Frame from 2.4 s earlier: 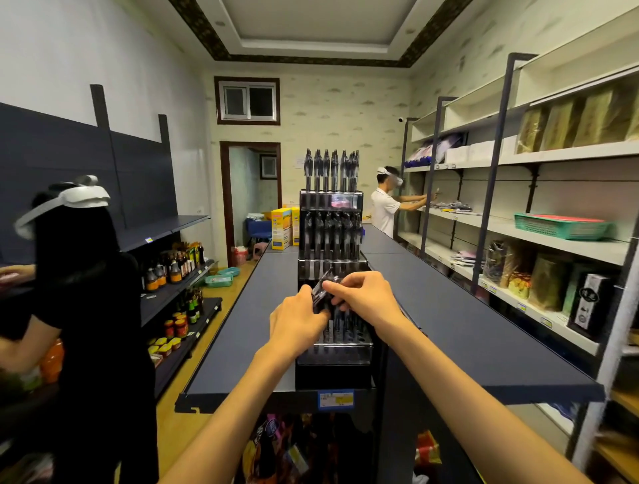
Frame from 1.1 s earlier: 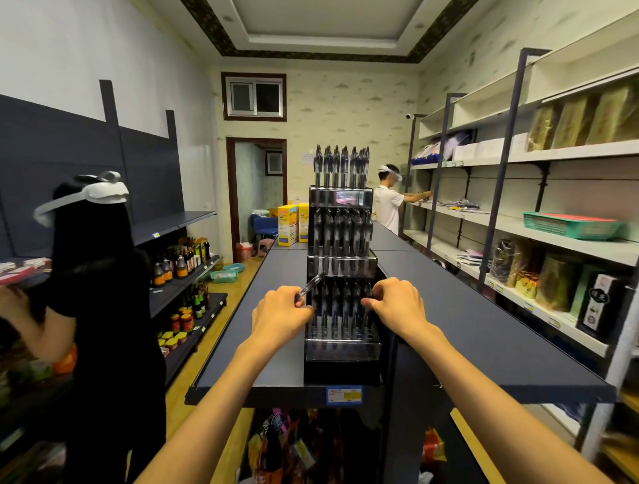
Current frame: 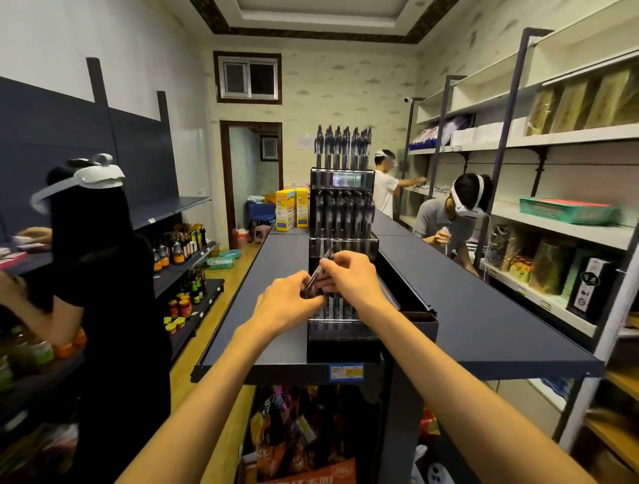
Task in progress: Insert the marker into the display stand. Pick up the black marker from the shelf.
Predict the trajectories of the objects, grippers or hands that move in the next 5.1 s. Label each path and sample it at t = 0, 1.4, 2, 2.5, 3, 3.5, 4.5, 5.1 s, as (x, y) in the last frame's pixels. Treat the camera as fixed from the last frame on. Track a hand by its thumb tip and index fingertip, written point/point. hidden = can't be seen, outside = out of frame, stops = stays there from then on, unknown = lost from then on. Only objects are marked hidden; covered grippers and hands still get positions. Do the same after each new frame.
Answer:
black marker: (316, 273) (322, 302) hidden hidden hidden hidden hidden hidden
left hand: (323, 297)/(309, 296) (308, 292)/(305, 284) (463, 304)/(466, 276) outside outside outside outside outside
right hand: (324, 262)/(323, 271) (319, 289)/(327, 290) (473, 304)/(476, 293) outside outside outside outside outside

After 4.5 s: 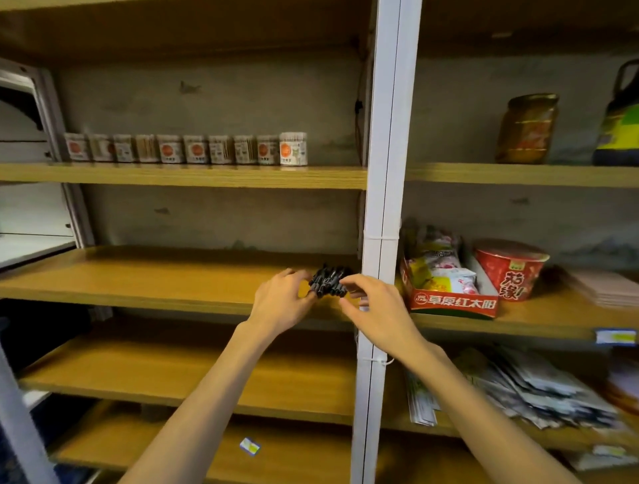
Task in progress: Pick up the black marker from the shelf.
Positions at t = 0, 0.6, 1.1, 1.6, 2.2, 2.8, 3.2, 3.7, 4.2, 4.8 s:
bunch of black markers: (323, 282) (321, 278) (315, 276) (296, 254) (259, 240) (264, 241) (288, 262) (288, 268) (256, 249) (255, 245)
left hand: (317, 289)/(311, 276) (319, 277)/(304, 271) (315, 274)/(299, 271) (294, 261)/(285, 269) (267, 246)/(264, 255) (271, 244)/(268, 251) (298, 268)/(277, 274) (297, 275)/(275, 274) (269, 255)/(265, 254) (272, 250)/(262, 263)
right hand: (339, 298)/(338, 276) (319, 288)/(324, 263) (319, 279)/(338, 252) (315, 278)/(338, 265) (292, 279)/(311, 264) (303, 265)/(315, 245) (305, 265)/(316, 247) (308, 268)/(318, 249) (301, 267)/(310, 248) (288, 263)/(296, 243)

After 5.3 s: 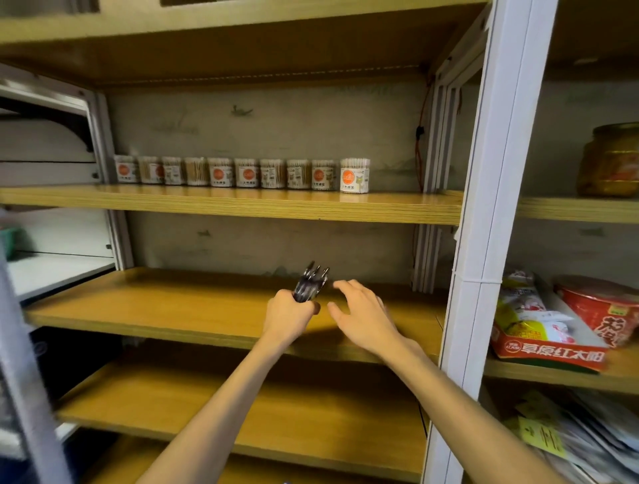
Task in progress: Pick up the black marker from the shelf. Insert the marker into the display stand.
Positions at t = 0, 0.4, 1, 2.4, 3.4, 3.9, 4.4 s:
bunch of black markers: (309, 284) (291, 303) hidden hidden hidden hidden hidden
left hand: (317, 310)/(310, 312) (300, 331)/(288, 338) unknown
right hand: (329, 299)/(332, 279) (324, 325)/(321, 298) outside unknown

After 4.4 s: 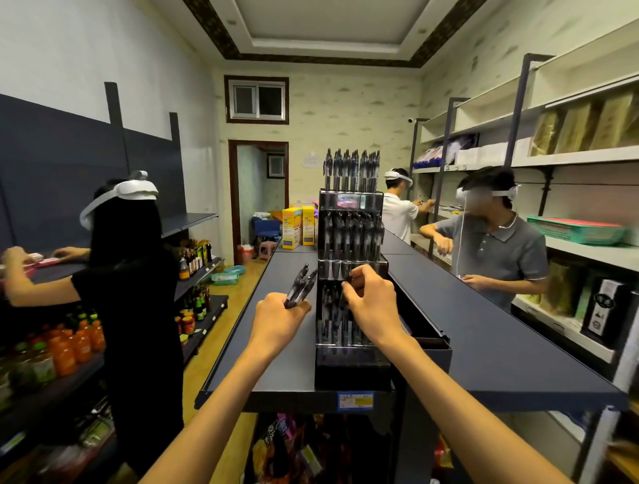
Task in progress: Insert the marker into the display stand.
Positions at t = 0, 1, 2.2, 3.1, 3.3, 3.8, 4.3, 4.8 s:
bunch of black markers: (300, 287) (313, 287) (305, 292) (320, 294) (327, 293) (336, 294) (317, 296) (320, 295)
black marker: (349, 294) (345, 314) hidden hidden hidden hidden hidden hidden
black marker: hidden hidden (360, 301) (357, 316) hidden hidden hidden hidden
black marker: hidden hidden hidden hidden hidden (348, 291) (377, 288) (364, 312)
left hand: (304, 305)/(291, 320) (319, 303)/(311, 321) (309, 317)/(304, 320) (326, 316)/(317, 324) (335, 316)/(327, 322) (347, 311)/(343, 322) (321, 316)/(314, 326) (323, 316)/(316, 327)
right hand: (345, 281)/(349, 275) (337, 312)/(343, 322) (361, 273)/(361, 273) (355, 292)/(359, 299) (341, 286)/(342, 294) (345, 291)/(341, 296) (377, 279)/(378, 279) (359, 303)/(369, 313)

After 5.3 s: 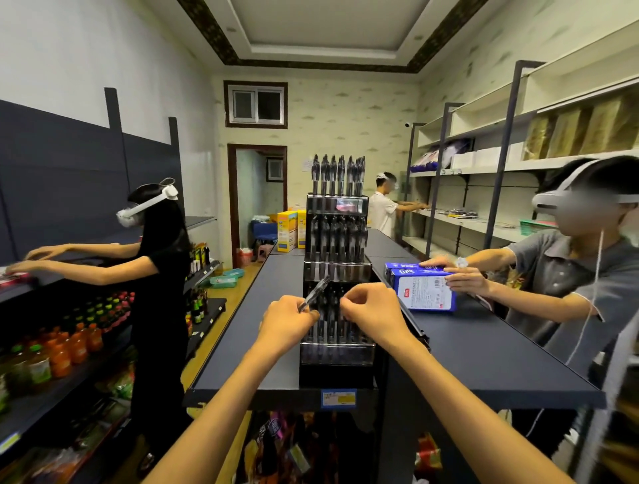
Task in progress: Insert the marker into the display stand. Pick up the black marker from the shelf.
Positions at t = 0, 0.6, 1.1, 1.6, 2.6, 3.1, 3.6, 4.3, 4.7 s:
black marker: hidden (340, 292) (360, 304) (357, 321) hidden hidden hidden hidden hidden
black marker: hidden hidden (307, 296) (314, 300) (370, 298) (368, 303) (363, 320) hidden hidden
left hand: (312, 313)/(300, 323) (312, 316)/(305, 317) (301, 314)/(289, 320) (305, 315)/(297, 323) (331, 321)/(321, 312) (318, 317)/(308, 313) (316, 316)/(307, 316) (455, 325)/(456, 302) outside
right hand: (343, 302)/(342, 309) (357, 277)/(353, 285) (357, 283)/(362, 286) (348, 311)/(362, 318) (380, 270)/(375, 278) (368, 281)/(370, 279) (363, 304)/(370, 309) (483, 326)/(488, 311) outside

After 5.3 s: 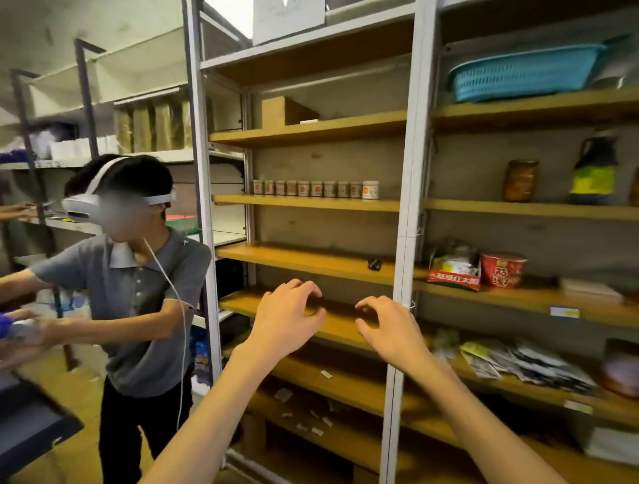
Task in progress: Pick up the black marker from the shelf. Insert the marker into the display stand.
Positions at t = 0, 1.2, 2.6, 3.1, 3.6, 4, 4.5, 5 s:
bunch of black markers: (374, 264) (373, 259) (370, 244) (370, 244) (356, 242) (333, 248) (266, 293) outside
left hand: (325, 304)/(322, 289) (380, 262)/(363, 265) (378, 248)/(376, 249) (374, 252)/(374, 256) (360, 251)/(356, 256) (335, 260)/(330, 265) (271, 309)/(265, 318) outside
right hand: (354, 320)/(353, 303) (405, 261)/(404, 256) (418, 258)/(416, 257) (411, 259)/(409, 258) (375, 262)/(371, 259) (347, 270)/(343, 267) (274, 319)/(269, 316) outside

